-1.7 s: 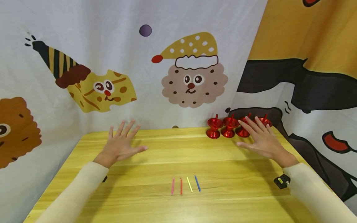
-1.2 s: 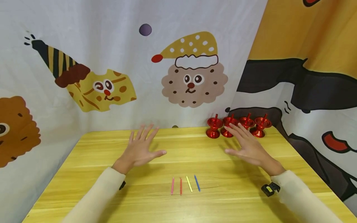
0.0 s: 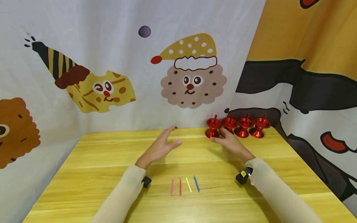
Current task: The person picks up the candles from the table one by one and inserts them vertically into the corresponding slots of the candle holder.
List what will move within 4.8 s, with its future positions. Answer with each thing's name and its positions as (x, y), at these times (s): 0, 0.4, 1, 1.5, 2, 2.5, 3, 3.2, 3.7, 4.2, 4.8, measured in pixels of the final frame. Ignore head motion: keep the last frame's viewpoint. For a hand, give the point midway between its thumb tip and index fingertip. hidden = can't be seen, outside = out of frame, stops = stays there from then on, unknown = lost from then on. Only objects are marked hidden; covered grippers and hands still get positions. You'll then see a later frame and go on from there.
red metal candle holder: (213, 127) (213, 127) (207, 129) (201, 131) (192, 135) (188, 139) (185, 142) (183, 145) (179, 151) (179, 156) (180, 157)
left hand: (179, 133) (182, 129) (187, 128) (191, 130) (192, 131) (189, 133) (187, 138) (186, 140) (181, 148) (182, 153) (182, 154)
right hand: (215, 133) (213, 132) (210, 136) (205, 139) (198, 146) (195, 152) (196, 164) (198, 173) (196, 186) (198, 188) (200, 188)

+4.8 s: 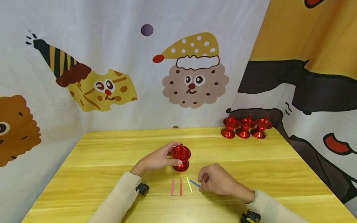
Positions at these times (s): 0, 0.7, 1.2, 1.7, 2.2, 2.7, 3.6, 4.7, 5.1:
red metal candle holder: (181, 157) (181, 157) (181, 158) (181, 158) (180, 157) (181, 157) (181, 157) (176, 157) (169, 156)
thin blue candle: (196, 184) (198, 175) (196, 149) (187, 137) (184, 136) (183, 140) (181, 139) (176, 140) (169, 139)
left hand: (183, 154) (183, 154) (183, 154) (184, 154) (183, 154) (183, 153) (184, 153) (178, 154) (170, 154)
right hand: (201, 188) (203, 181) (198, 159) (186, 142) (183, 140) (183, 141) (181, 144) (191, 135) (218, 122)

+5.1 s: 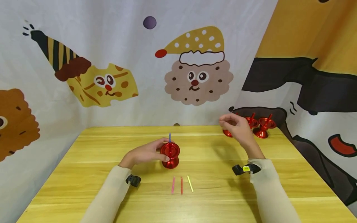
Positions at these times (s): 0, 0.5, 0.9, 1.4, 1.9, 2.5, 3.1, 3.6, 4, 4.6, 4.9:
red metal candle holder: (170, 154) (159, 154) (157, 153) stops
red metal candle holder: (229, 130) (229, 130) (229, 130) (233, 126) (232, 126) (228, 127) (218, 134) (206, 140) (199, 145) (187, 152) (183, 154)
thin blue candle: (170, 138) (158, 137) (154, 136) stops
left hand: (172, 153) (161, 152) (158, 146) (150, 115) (182, 132) (195, 146) (193, 146) (192, 145) (191, 145) (189, 147) (188, 148)
right hand: (221, 121) (244, 120) (243, 122) (237, 122) (234, 124) (231, 125) (223, 131) (212, 140) (204, 145) (194, 153) (191, 156)

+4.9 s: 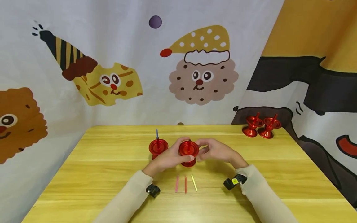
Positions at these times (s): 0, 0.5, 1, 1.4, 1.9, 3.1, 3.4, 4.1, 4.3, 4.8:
thin yellow candle: (194, 182) (194, 182) (194, 180) (195, 178) (195, 179) (198, 146) (193, 136) (190, 136) stops
right hand: (196, 156) (197, 174) (195, 185) (198, 184) (200, 184) (200, 151) (193, 140) (190, 139) stops

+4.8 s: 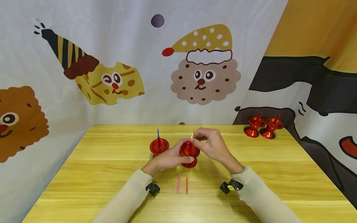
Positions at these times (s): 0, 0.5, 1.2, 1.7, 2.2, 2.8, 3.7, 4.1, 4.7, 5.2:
left hand: (193, 149) (193, 149) (193, 149) (194, 148) (192, 148) (191, 144) (188, 142) (188, 142) (188, 140) (188, 136)
right hand: (191, 141) (191, 140) (191, 141) (190, 139) (198, 139) (232, 137) (261, 125) (259, 122) (258, 125) (254, 128)

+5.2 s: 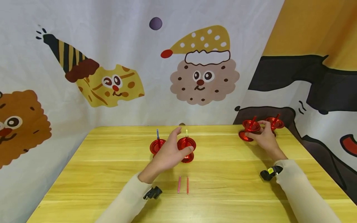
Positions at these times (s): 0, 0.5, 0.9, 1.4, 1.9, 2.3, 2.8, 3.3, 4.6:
red metal candle holder: (249, 129) (245, 132) (240, 135) (231, 142) (221, 147) (216, 149) stops
thin red candle: (187, 186) (187, 186) (187, 186) (187, 186) (187, 186) (187, 186) (187, 186) (187, 186) (221, 168)
left hand: (188, 137) (188, 131) (201, 141) (205, 145) (207, 148) (207, 149) (210, 146) (213, 147) (213, 145)
right hand: (254, 127) (250, 131) (244, 134) (235, 140) (225, 144) (221, 147) (222, 172) (193, 190) (224, 173)

